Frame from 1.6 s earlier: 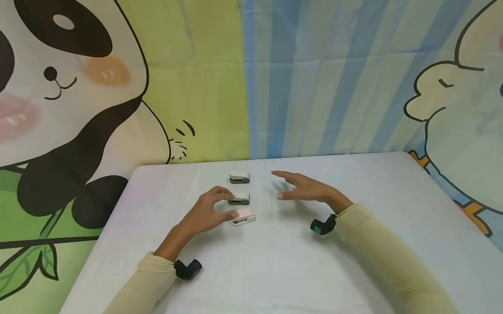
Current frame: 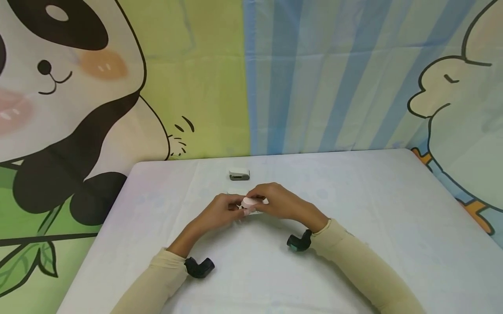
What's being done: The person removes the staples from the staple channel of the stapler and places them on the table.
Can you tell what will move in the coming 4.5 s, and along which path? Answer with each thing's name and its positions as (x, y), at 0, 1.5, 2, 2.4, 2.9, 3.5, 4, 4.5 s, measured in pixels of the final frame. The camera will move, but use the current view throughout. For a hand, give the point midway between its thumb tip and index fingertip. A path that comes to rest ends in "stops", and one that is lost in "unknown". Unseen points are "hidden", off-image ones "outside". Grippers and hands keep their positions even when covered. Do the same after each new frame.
pink mini stapler: (251, 205) (259, 212) (259, 218) (260, 218) (261, 219) (261, 217) (262, 217) (253, 222)
left hand: (249, 209) (257, 215) (248, 223) (251, 224) (250, 226) (247, 223) (247, 224) (248, 228)
right hand: (247, 205) (254, 212) (251, 217) (261, 215) (273, 215) (278, 215) (272, 204) (247, 217)

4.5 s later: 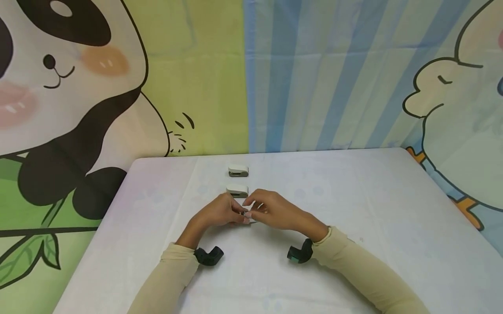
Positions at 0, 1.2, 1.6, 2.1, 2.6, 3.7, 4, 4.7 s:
small strip of staples: hidden hidden hidden hidden (265, 189) (270, 165) (266, 167) (272, 168)
right hand: (244, 212) (249, 218) (249, 217) (251, 215) (265, 192) (269, 165) (266, 166) (273, 169)

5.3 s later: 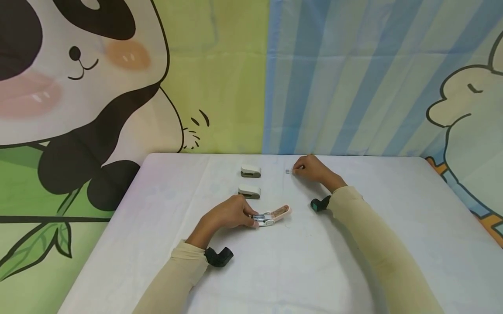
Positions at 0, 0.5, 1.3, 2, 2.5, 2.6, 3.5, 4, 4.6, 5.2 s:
pink mini stapler: (270, 217) (270, 216) (274, 219) (292, 202) (311, 190) (314, 187) (331, 174) (332, 178) stops
left hand: (256, 224) (256, 223) (256, 225) (280, 218) (297, 198) (301, 194) (313, 181) (315, 182) (312, 180) (300, 181)
right hand: (292, 172) (289, 175) (281, 209) (297, 192) (317, 179) (320, 176) (335, 166) (338, 171) (337, 164) (311, 159)

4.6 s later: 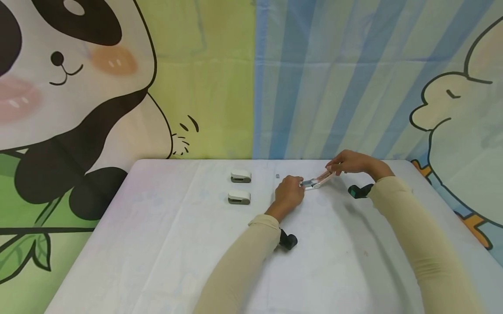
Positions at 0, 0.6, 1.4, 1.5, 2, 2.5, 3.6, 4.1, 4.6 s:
white and grey mini stapler: (239, 198) (239, 198) (239, 197) (239, 197) (240, 197) (244, 194) (259, 210) (263, 216) (261, 215)
left hand: (302, 184) (290, 185) (260, 192) (255, 196) (232, 199) (238, 197) (257, 216) (261, 222) (260, 222)
right hand: (326, 168) (300, 163) (268, 183) (266, 187) (252, 190) (244, 195) (262, 216) (265, 222) (261, 222)

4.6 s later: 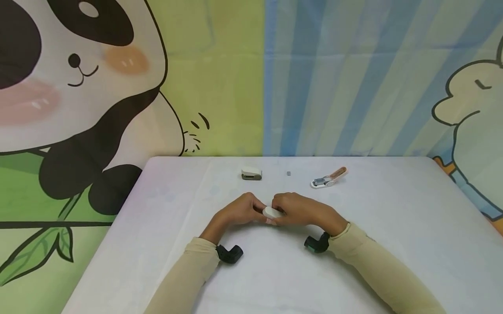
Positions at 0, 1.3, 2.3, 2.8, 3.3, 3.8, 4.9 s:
right hand: (271, 220) (278, 212) (268, 213) (267, 215) (265, 214) (264, 213) (271, 197)

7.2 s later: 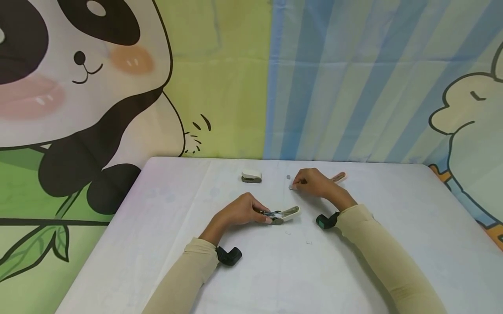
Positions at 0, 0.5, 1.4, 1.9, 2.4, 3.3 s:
white and grey mini stapler: (282, 215) (283, 216) (292, 213) (309, 207) (324, 204) (333, 204)
left hand: (269, 219) (269, 219) (278, 219) (296, 216) (312, 211) (321, 211)
right hand: (292, 187) (285, 200) (300, 208) (319, 201) (336, 198) (342, 197)

